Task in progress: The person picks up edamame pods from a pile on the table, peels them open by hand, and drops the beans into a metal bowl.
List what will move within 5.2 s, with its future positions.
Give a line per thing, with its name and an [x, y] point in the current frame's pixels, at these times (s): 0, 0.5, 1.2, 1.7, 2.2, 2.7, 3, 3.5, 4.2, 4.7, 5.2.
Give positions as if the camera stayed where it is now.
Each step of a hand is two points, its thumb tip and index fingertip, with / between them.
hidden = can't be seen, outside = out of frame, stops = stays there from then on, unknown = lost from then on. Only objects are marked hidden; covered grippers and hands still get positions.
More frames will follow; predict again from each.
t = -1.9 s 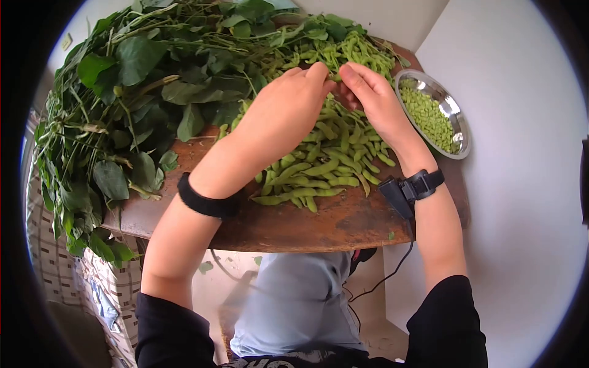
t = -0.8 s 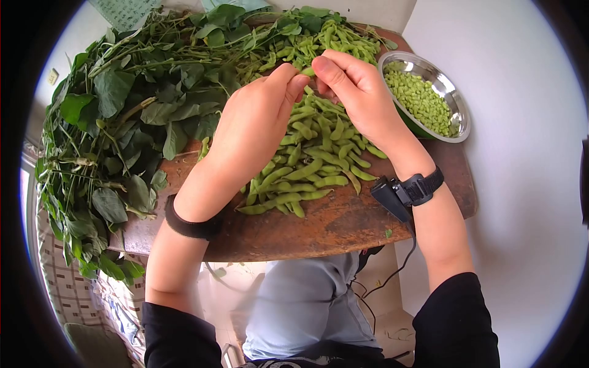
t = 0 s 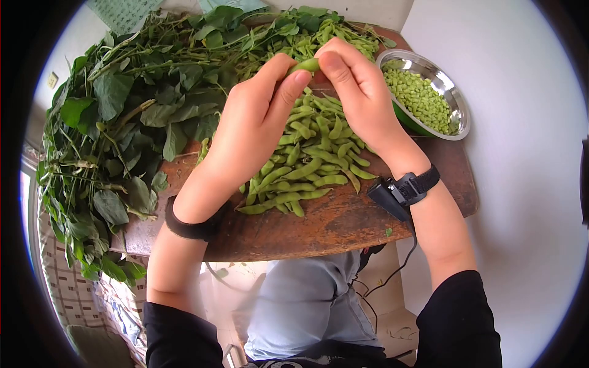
green edamame pod: [306, 65] [309, 71] [298, 84] [301, 72] [303, 75] [296, 75] [297, 72] [303, 69] [294, 71] [310, 79] [308, 78]
left hand: [307, 76]/[299, 92] [304, 81]/[296, 82] [289, 66]/[300, 90] [286, 64]/[293, 89] [290, 71]/[294, 101] [288, 80]/[282, 91] [291, 83]/[285, 87] [295, 76]/[292, 94] [286, 71]/[280, 92] [294, 80]/[290, 93] [310, 85]/[301, 90]
right hand: [328, 49]/[319, 79] [321, 49]/[325, 91] [306, 73]/[312, 97] [312, 64]/[315, 87] [317, 55]/[313, 89] [297, 82]/[311, 84] [299, 78]/[316, 87] [297, 80]/[317, 91] [406, 70]/[416, 74] [320, 57]/[318, 75] [309, 72]/[315, 83]

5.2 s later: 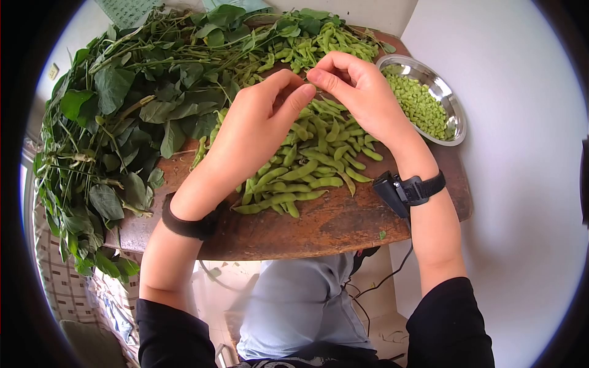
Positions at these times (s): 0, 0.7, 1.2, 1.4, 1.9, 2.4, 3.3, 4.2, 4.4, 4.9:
green edamame pod: [308, 81] [315, 82] [312, 89] [309, 89] [304, 85] [285, 73] [306, 81] [302, 73] stops
left hand: [310, 88]/[301, 92] [307, 84]/[310, 103] [296, 88]/[304, 87] [306, 86]/[304, 99] [306, 92]/[308, 110] [293, 77]/[297, 96] [303, 86]/[311, 83] [303, 81]/[304, 90] [303, 80]/[305, 87] [299, 85]/[300, 90]
right hand: [310, 75]/[315, 86] [314, 68]/[318, 82] [314, 69]/[314, 84] [311, 73]/[314, 86] [310, 68]/[315, 76] [302, 78]/[300, 72] [317, 64]/[307, 75] [311, 73]/[301, 70] [312, 70]/[301, 70] [329, 55]/[314, 63]

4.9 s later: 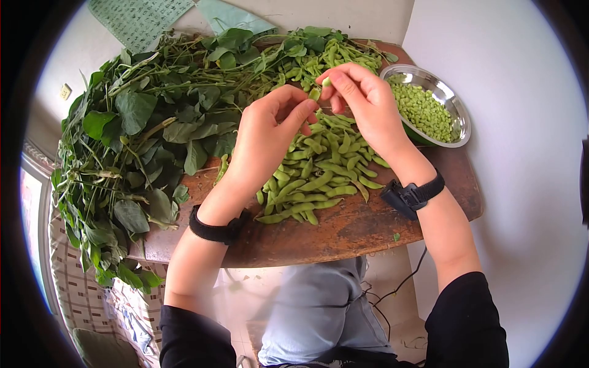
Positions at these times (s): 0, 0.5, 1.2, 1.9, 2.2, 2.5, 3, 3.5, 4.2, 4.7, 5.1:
green edamame pod: hidden hidden hidden hidden [313, 106] [313, 96] [315, 83] [318, 85] [318, 95] [282, 74] [282, 78]
left hand: [310, 104]/[311, 108] [310, 106]/[309, 109] [291, 96]/[282, 76] [292, 102]/[289, 86] [290, 101]/[294, 93] [298, 100]/[304, 105] [287, 87]/[297, 91] [304, 97]/[298, 98] [309, 109]/[305, 112] [289, 87]/[293, 93] [282, 87]/[288, 97]
right hand: [333, 75]/[321, 83] [378, 74]/[382, 68] [370, 72]/[371, 59] [323, 135]/[321, 127] [322, 115]/[322, 108] [326, 94]/[327, 88] [332, 84]/[332, 77] [332, 82]/[338, 75] [326, 89]/[324, 81] [310, 123]/[312, 111] [329, 88]/[334, 75]

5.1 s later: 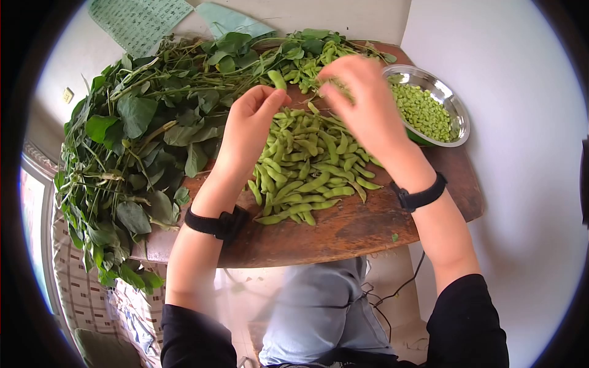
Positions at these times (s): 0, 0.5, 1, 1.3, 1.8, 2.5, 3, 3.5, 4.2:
green edamame pod: [278, 81] [299, 90] [304, 93] [308, 103] [307, 103] [311, 102] [319, 100] [314, 94] [309, 92]
left hand: [278, 90]/[284, 100] [300, 103]/[303, 112] [305, 111]/[304, 110] [307, 114]/[296, 106] [305, 114]/[296, 113] [310, 115]/[299, 119] [308, 98]/[311, 127] [299, 93]/[307, 122] [301, 95]/[304, 116]
right hand: [323, 90]/[328, 77] [315, 101]/[317, 91] [323, 94]/[321, 86] [320, 94]/[318, 85] [314, 96]/[322, 110] [315, 97]/[325, 115] [322, 93]/[330, 110] [328, 94]/[330, 109] [319, 94]/[322, 82]

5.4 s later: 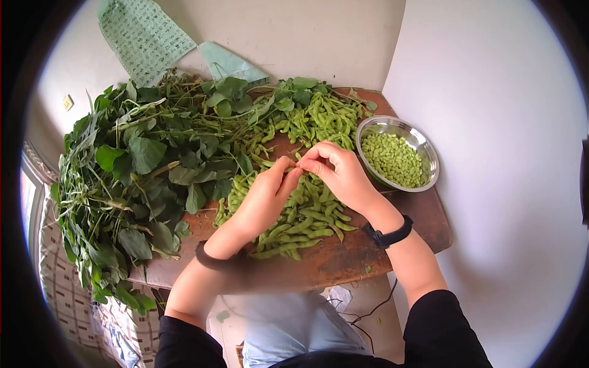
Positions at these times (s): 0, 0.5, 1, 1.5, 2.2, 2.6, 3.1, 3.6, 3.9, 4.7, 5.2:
left hand: [299, 174]/[294, 173] [302, 179]/[296, 172] [298, 174]/[296, 168] [296, 180]/[299, 174] [301, 179]/[303, 179] [291, 169]/[295, 174] [298, 181]/[300, 181] [301, 181]/[301, 186] [303, 175]/[306, 181] [294, 167]/[296, 176] [290, 168]/[293, 179]
right hand: [303, 165]/[305, 164] [303, 162]/[305, 164] [300, 167]/[302, 166] [303, 177]/[306, 168] [310, 175]/[310, 165] [382, 140]/[390, 135] [298, 179]/[305, 168] [301, 168]/[310, 163] [307, 157]/[316, 159] [307, 164]/[307, 164] [303, 169]/[307, 165]

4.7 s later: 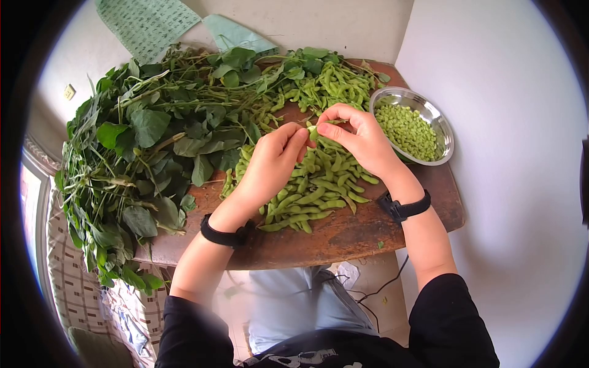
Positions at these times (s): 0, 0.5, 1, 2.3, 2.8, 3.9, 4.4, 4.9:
left hand: [306, 133]/[307, 143] [302, 134]/[305, 146] [303, 127]/[305, 138] [300, 122]/[294, 151] [297, 147]/[300, 138] unknown
right hand: [319, 129]/[320, 130] [315, 135]/[320, 131] [318, 129]/[319, 126] [407, 110]/[408, 103] [331, 141]/[331, 134] [329, 143]/[329, 134] [332, 118]/[327, 115] [328, 129]/[325, 120]

